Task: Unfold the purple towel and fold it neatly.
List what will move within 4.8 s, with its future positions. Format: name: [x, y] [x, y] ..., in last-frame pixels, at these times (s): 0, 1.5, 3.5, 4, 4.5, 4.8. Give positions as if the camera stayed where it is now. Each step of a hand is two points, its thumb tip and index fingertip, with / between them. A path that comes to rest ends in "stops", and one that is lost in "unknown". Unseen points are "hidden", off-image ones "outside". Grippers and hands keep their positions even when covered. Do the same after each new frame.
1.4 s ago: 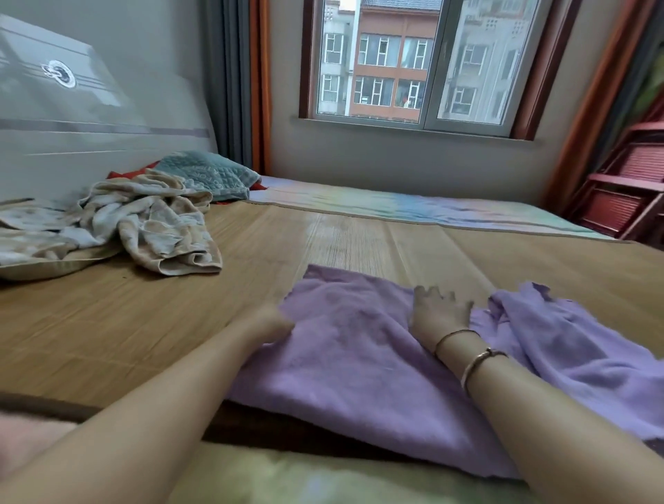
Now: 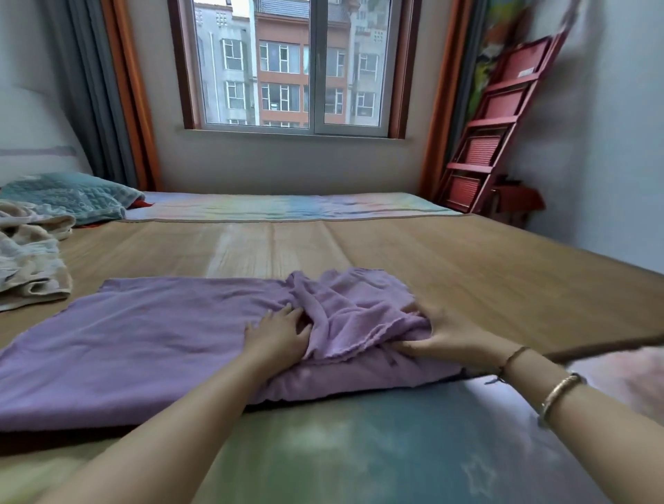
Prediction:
purple towel: [228, 338] [268, 333] [249, 348] [264, 309] [261, 316] [251, 312]
left hand: [314, 322]/[310, 310] [319, 308]/[303, 293] [87, 383]/[107, 375] [155, 283]/[163, 283] [212, 283]/[211, 269] [295, 343]/[293, 280]
right hand: [390, 344]/[399, 321] [443, 314]/[457, 332] [381, 325]/[377, 322] [359, 268]/[355, 264] [355, 276]/[358, 263] [401, 302]/[417, 297]

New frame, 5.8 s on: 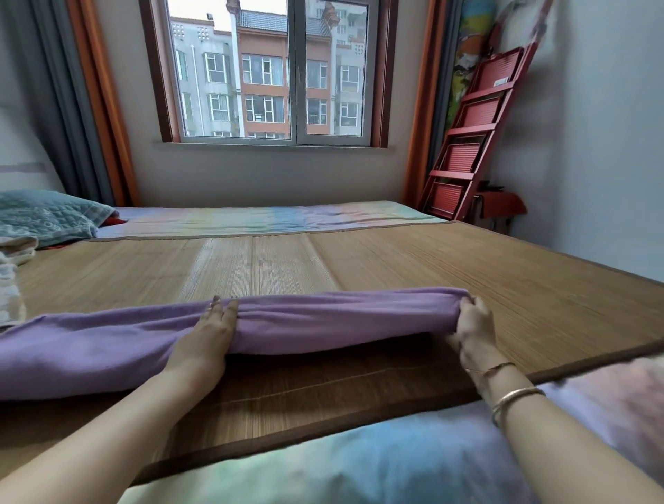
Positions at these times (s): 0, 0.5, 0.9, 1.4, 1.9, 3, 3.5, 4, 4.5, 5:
purple towel: [239, 335] [240, 338] [222, 345] [221, 347] [231, 346] [231, 349] [262, 359] [193, 354] [205, 355] [178, 356]
left hand: [214, 335]/[231, 285] [252, 373]/[272, 313] [148, 370]/[166, 349] outside [12, 345]/[7, 315] [291, 341]/[288, 313] [330, 254]/[368, 277] [74, 260]/[116, 304] [157, 306]/[145, 309] [69, 282]/[56, 295]
right hand: [462, 299]/[451, 298] [410, 342]/[412, 296] [292, 368]/[284, 320] [96, 344]/[106, 341] [147, 343]/[165, 317] [397, 299]/[404, 324] [351, 192]/[357, 208] [147, 266]/[151, 276] [259, 302]/[274, 298] [202, 314]/[225, 293]

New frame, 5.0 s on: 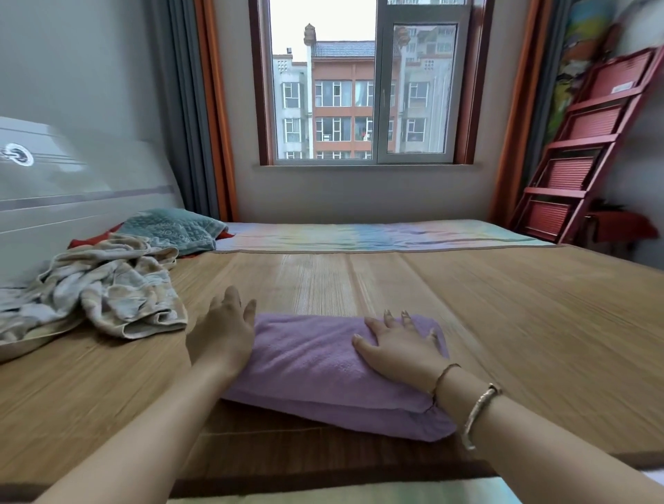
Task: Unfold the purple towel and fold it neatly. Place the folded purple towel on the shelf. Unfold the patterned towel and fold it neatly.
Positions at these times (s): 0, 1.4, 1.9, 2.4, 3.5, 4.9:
purple towel: [332, 369] [276, 365] outside hidden hidden hidden
right hand: [355, 332]/[365, 313] [327, 335]/[359, 337] outside unknown

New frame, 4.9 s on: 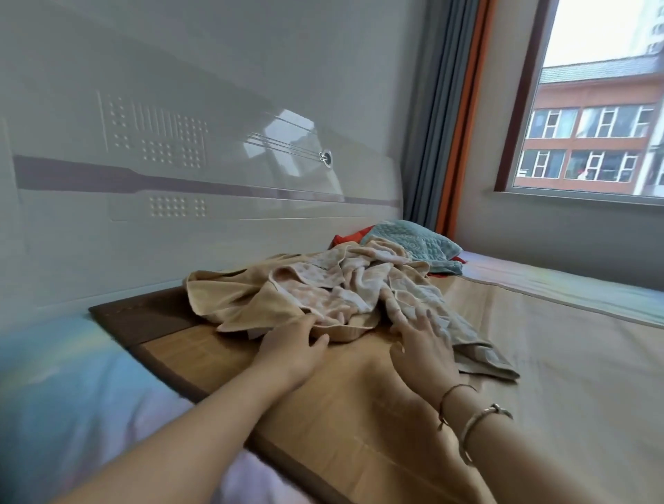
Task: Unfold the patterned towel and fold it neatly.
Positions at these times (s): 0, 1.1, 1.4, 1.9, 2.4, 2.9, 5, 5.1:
beige and white patterned towel: [363, 286] [419, 301] [422, 301] [618, 393] outside outside hidden hidden
left hand: [330, 331]/[325, 317] [442, 365]/[434, 344] [445, 382]/[440, 346] outside outside unknown
right hand: [399, 342]/[387, 317] [457, 379]/[468, 333] [482, 364]/[470, 374] outside unknown

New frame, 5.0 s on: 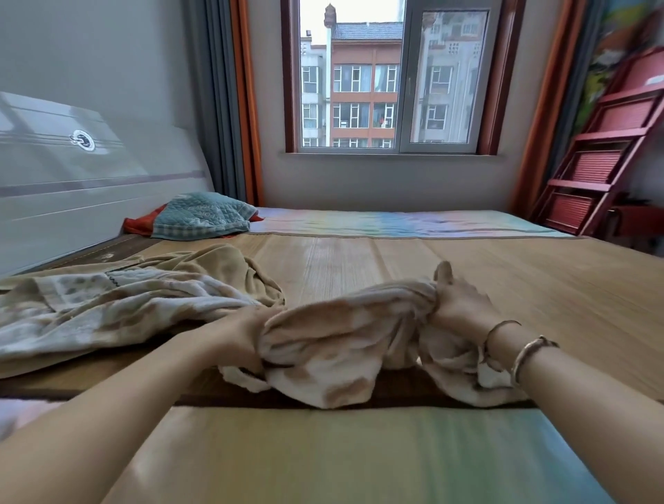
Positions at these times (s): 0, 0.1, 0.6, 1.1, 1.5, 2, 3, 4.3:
beige and white patterned towel: [311, 338] [309, 339] [325, 292] [336, 257] [328, 300] [345, 306] [365, 316] [507, 292]
left hand: [273, 373]/[287, 342] [268, 338]/[277, 324] unknown
right hand: [419, 301]/[436, 281] [420, 324]/[429, 297] unknown

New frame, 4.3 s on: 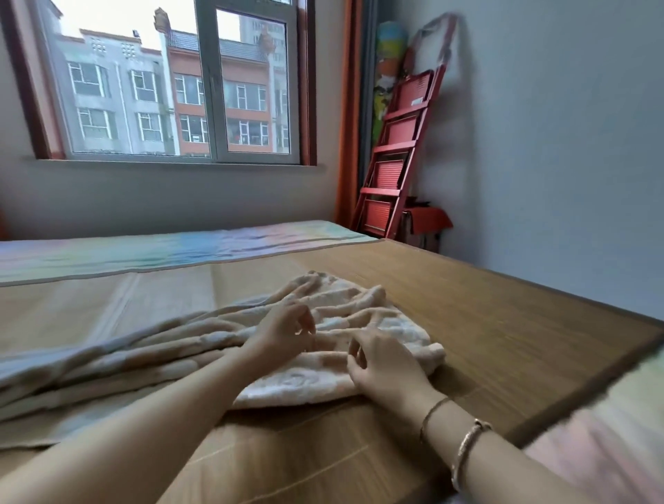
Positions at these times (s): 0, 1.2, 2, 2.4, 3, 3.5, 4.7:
beige and white patterned towel: [228, 348] [169, 413] [215, 411] [165, 422] outside outside outside
left hand: [312, 333]/[313, 333] [240, 447]/[247, 448] [363, 490]/[342, 404] [228, 434]/[235, 402] outside unknown
right hand: [347, 349]/[350, 351] [462, 396]/[475, 367] [472, 384]/[461, 372] [366, 405]/[360, 376] outside outside unknown

